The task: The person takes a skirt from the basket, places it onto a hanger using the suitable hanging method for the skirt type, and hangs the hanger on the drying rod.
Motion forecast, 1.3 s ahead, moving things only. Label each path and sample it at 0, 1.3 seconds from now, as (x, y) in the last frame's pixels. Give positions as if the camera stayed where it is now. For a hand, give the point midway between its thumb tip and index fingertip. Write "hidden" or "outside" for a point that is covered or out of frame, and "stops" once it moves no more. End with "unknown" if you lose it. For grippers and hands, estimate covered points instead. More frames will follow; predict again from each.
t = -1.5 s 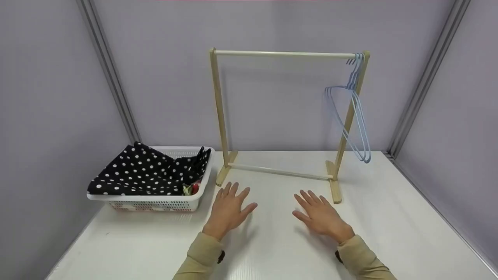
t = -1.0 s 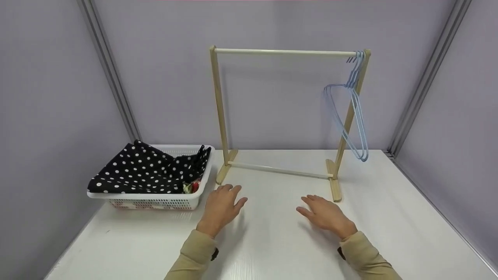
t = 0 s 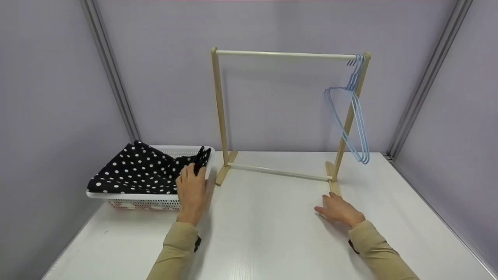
left hand: (205, 174) (187, 176)
right hand: (319, 203) (328, 210)

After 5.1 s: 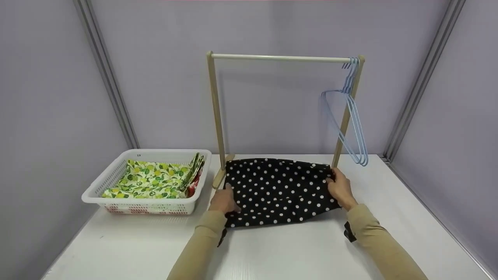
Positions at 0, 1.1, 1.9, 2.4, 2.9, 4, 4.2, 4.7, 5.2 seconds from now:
black polka-dot skirt: (279, 191) (277, 183) (277, 185) (275, 188) (274, 185) (274, 194) (275, 194) (274, 199) (273, 203)
left hand: (233, 197) (237, 197) (232, 178) (235, 198) (236, 197) (232, 204) (225, 192) (221, 182) (227, 190)
right hand: (327, 174) (319, 172) (322, 187) (319, 200) (322, 180) (322, 197) (327, 190) (320, 197) (320, 199)

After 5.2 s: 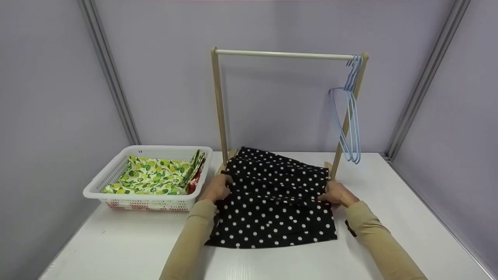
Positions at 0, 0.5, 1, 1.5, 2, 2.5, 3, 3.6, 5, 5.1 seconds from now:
light blue wire hanger: (344, 114) (344, 114) (344, 114) (344, 114) (344, 114) (343, 112) (340, 109) (336, 100) (319, 140) (322, 144)
left hand: (228, 187) (235, 200) (237, 207) (244, 213) stops
right hand: (321, 198) (325, 199) (325, 196) (345, 158) (359, 127) (347, 124) (355, 123) (350, 117) (324, 157) (324, 160)

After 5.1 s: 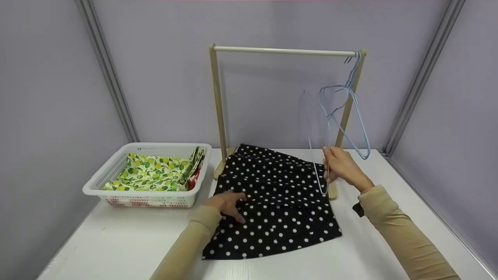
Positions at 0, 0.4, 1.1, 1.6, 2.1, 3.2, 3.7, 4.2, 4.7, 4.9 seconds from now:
black polka-dot skirt: (272, 202) (272, 202) (272, 202) (272, 202) (272, 202) (268, 195) (269, 199) (269, 199) (260, 191) (257, 188)
light blue wire hanger: (321, 140) (324, 157) (330, 175) (332, 178) (333, 182) (330, 182) (337, 188) stops
left hand: (244, 211) (244, 211) (247, 209) (269, 209) (297, 226) (291, 204) (299, 222) (305, 233) (294, 195) (281, 178)
right hand: (322, 156) (323, 165) (329, 173) (329, 169) (330, 166) (336, 155) (335, 161) stops

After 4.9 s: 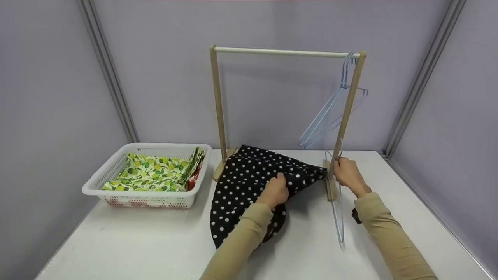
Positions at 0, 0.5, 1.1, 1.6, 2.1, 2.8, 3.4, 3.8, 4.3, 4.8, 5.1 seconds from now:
black polka-dot skirt: (257, 189) (256, 190) (264, 194) (268, 200) (268, 200) (269, 203) (272, 199) (276, 194) stops
light blue wire hanger: (337, 191) (327, 188) (318, 189) (317, 189) (308, 190) (296, 191) (285, 191) (273, 186) (263, 184) (270, 183) (269, 182)
left hand: (281, 179) (276, 174) (300, 202) (307, 223) (310, 199) (291, 176) (286, 171) (274, 167) (265, 165) stops
right hand: (334, 165) (327, 163) (315, 162) (313, 164) (315, 170) (315, 181) (319, 159) (323, 153) (322, 161) (314, 159) (321, 165)

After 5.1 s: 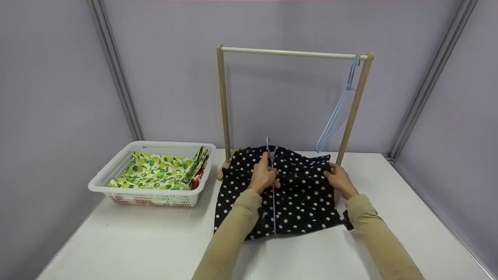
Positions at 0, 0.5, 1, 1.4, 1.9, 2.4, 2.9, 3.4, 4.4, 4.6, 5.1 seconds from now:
black polka-dot skirt: (279, 192) (277, 187) (277, 181) (277, 178) (278, 176) (266, 171) (272, 161) (287, 149) (297, 135) (298, 135) (303, 133)
light blue wire hanger: (273, 183) (274, 173) (274, 164) (274, 161) (278, 158) (279, 147) (284, 135) (299, 119) (315, 108) (317, 108) (321, 105)
left hand: (273, 166) (274, 156) (275, 144) (277, 140) (279, 136) (275, 157) (276, 148) (283, 150) (292, 174) (292, 175) (296, 173)
right hand: (325, 167) (309, 176) (278, 199) (275, 206) (273, 183) (278, 170) (281, 156) (292, 138) (304, 128) (306, 128) (309, 124)

